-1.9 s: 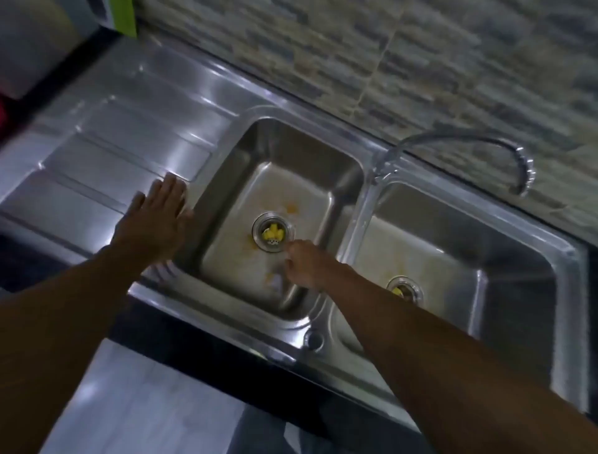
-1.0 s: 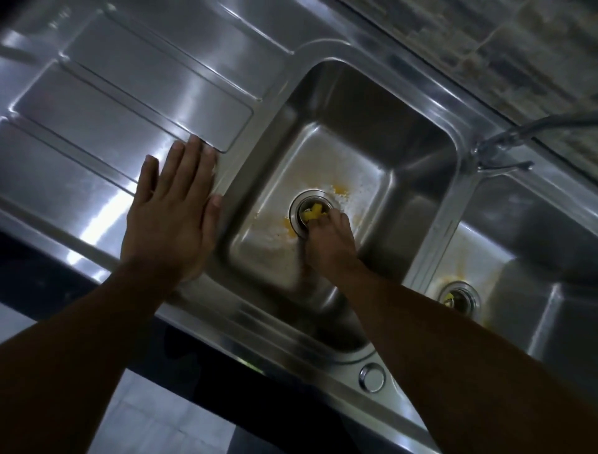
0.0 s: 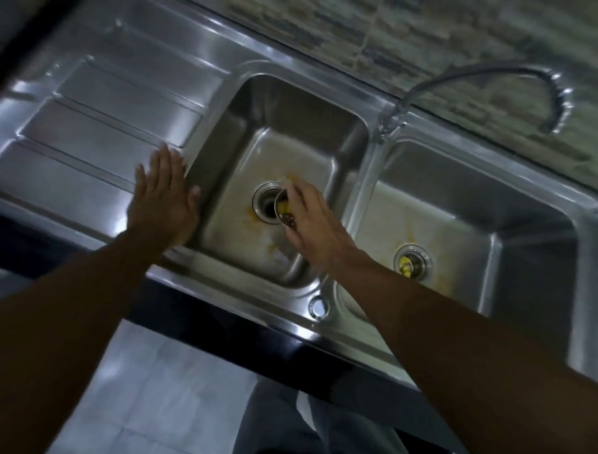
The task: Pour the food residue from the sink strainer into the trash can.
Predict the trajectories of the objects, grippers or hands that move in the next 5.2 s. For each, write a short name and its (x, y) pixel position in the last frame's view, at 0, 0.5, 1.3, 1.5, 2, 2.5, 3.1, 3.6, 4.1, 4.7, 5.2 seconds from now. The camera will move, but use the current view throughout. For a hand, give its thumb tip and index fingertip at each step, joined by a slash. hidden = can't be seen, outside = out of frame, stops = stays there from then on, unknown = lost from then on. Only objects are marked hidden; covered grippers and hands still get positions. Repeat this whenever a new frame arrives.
small metal sink strainer: (289, 209) (421, 246) (378, 279) (381, 281) stops
small metal sink strainer: (410, 265) (410, 265) (410, 265) (410, 265) (410, 265) (414, 264) (427, 285) (438, 302) (440, 302) (444, 305) (444, 305)
left hand: (196, 184)/(173, 152) (365, 241)/(357, 206) (377, 235)/(374, 199) (380, 232)/(377, 200) (382, 229)/(377, 196) (381, 228)/(378, 198) (384, 232)/(378, 199) (437, 334)/(423, 286) (430, 337)/(414, 312) (501, 387)/(468, 344) (492, 383)/(467, 341)
right hand: (285, 229)/(291, 179) (415, 265)/(432, 223) (375, 297)/(384, 259) (372, 301)/(384, 260) (411, 285)/(411, 272) (413, 286)/(415, 278) (415, 298)/(428, 280) (432, 319)/(441, 287) (433, 313)/(454, 285) outside outside

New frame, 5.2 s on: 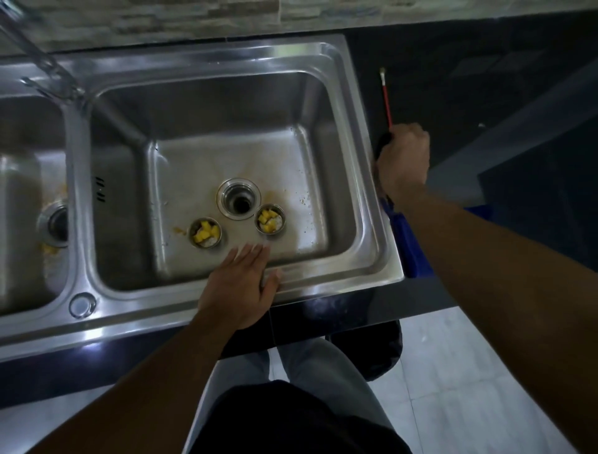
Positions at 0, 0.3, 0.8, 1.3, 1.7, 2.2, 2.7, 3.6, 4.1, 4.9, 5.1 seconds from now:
small metal sink strainer: (206, 233) (206, 233) (206, 233) (205, 233) (211, 234) (200, 227) (316, 256) (395, 352) (371, 339) stops
thin red paintbrush: (390, 122) (383, 130) (275, 176) (221, 238) (224, 237) (234, 246) (391, 302) (461, 435) (400, 385) stops
left hand: (276, 270)/(266, 244) (276, 270)/(267, 243) (213, 250)/(210, 231) (202, 252)/(186, 217) (213, 256)/(203, 219) (207, 252)/(194, 213) (322, 296)/(322, 243) (398, 376)/(406, 343) (371, 354)/(379, 328) (369, 353)/(376, 327) (368, 350)/(375, 327)
right hand: (404, 146)/(396, 136) (378, 142)/(388, 135) (276, 175)/(266, 167) (220, 235)/(210, 221) (214, 229)/(218, 206) (223, 223)/(224, 206) (384, 279)/(383, 261) (450, 413)/(453, 405) (391, 371)/(392, 364) stops

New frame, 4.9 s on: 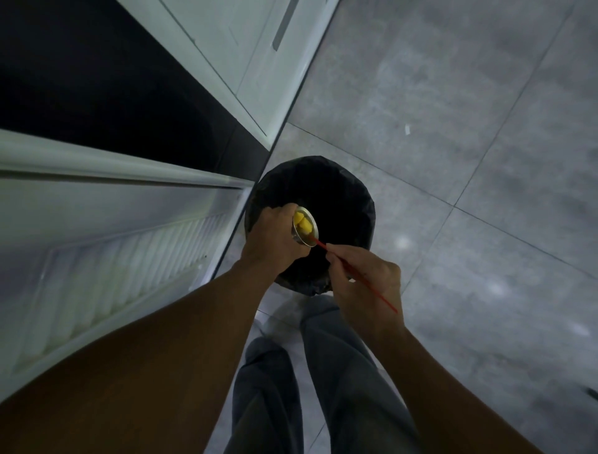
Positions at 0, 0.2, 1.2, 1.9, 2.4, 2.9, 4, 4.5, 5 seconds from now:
small metal sink strainer: (304, 227) (301, 226) (290, 226) (288, 227) (291, 227) (288, 227) (282, 229) hidden hidden
thin red paintbrush: (350, 269) (353, 269) (344, 256) (361, 263) (356, 259) (353, 260) (400, 279) hidden hidden
left hand: (313, 248)/(294, 204) (308, 246)/(293, 207) (297, 245)/(282, 207) (292, 243)/(281, 208) (296, 245)/(283, 208) (295, 246)/(282, 206) (301, 259)/(273, 200) unknown
right hand: (335, 254)/(327, 245) (339, 254)/(332, 243) (329, 244)/(322, 235) (341, 252)/(338, 242) (338, 249)/(334, 241) (333, 248)/(330, 238) (369, 258)/(361, 246) unknown

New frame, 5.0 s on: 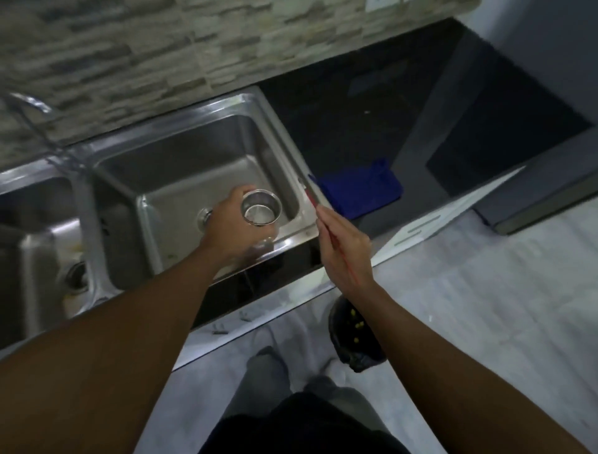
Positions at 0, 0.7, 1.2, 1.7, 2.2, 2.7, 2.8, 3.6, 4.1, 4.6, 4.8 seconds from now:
small metal sink strainer: (261, 208) (202, 242) (202, 244) (198, 244) (198, 244) (198, 244) (198, 244) hidden hidden hidden hidden
small metal sink strainer: (240, 225) (240, 225) (240, 225) (240, 225) (239, 224) (265, 192) (293, 189) (394, 286) (378, 303) (372, 312) (371, 313)
thin red paintbrush: (329, 229) (248, 225) (251, 225) (252, 223) (255, 226) (309, 213) (344, 211) (452, 338) (408, 336) (395, 341) (398, 347)
left hand: (279, 228)/(259, 191) (211, 256)/(201, 233) (212, 259)/(198, 236) (243, 243)/(231, 217) (246, 234)/(236, 212) (273, 208)/(265, 179) (307, 211)/(296, 175) (392, 304)/(397, 271) (374, 315)/(381, 293) (367, 322)/(374, 301) (366, 324)/(371, 303)
right hand: (324, 222)/(322, 206) (250, 225)/(243, 217) (247, 225)/(246, 218) (249, 226)/(248, 215) (249, 220)/(249, 216) (306, 200)/(303, 190) (343, 207)/(343, 194) (447, 322)/(446, 312) (398, 323)/(395, 316) (389, 331)/(388, 323) (392, 335)/(391, 328)

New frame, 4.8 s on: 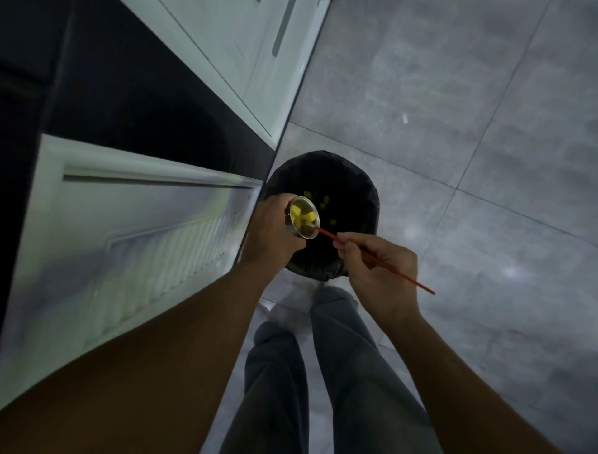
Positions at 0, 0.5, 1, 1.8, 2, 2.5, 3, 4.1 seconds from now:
thin red paintbrush: (369, 256) (364, 254) (363, 253) (367, 259) (359, 253) (356, 256) (359, 264) (370, 259)
right hand: (349, 243)/(339, 234) (349, 242)/(343, 232) (345, 240)/(337, 229) (344, 246)/(337, 234) (339, 243)/(331, 233) (336, 245)/(328, 235) (340, 254)/(333, 241) (353, 245)/(347, 233)

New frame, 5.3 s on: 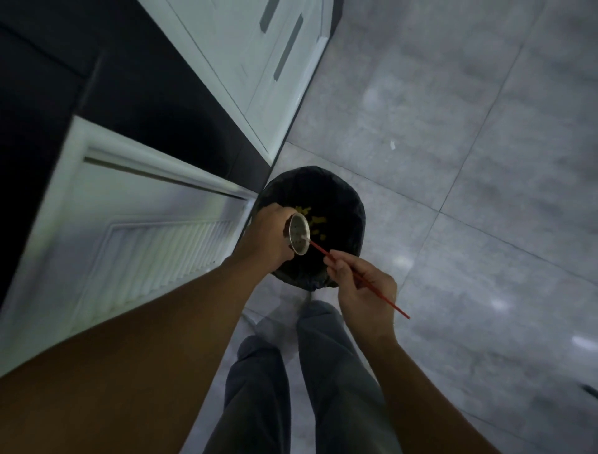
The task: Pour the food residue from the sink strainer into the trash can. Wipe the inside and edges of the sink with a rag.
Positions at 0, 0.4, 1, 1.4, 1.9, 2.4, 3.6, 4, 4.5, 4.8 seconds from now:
small metal sink strainer: (297, 233) (287, 218) hidden hidden outside outside outside stops
thin red paintbrush: (355, 275) (414, 279) hidden hidden outside outside outside outside stops
left hand: (293, 255)/(294, 216) (309, 259)/(274, 189) unknown
right hand: (339, 264)/(334, 253) (388, 253)/(378, 233) unknown

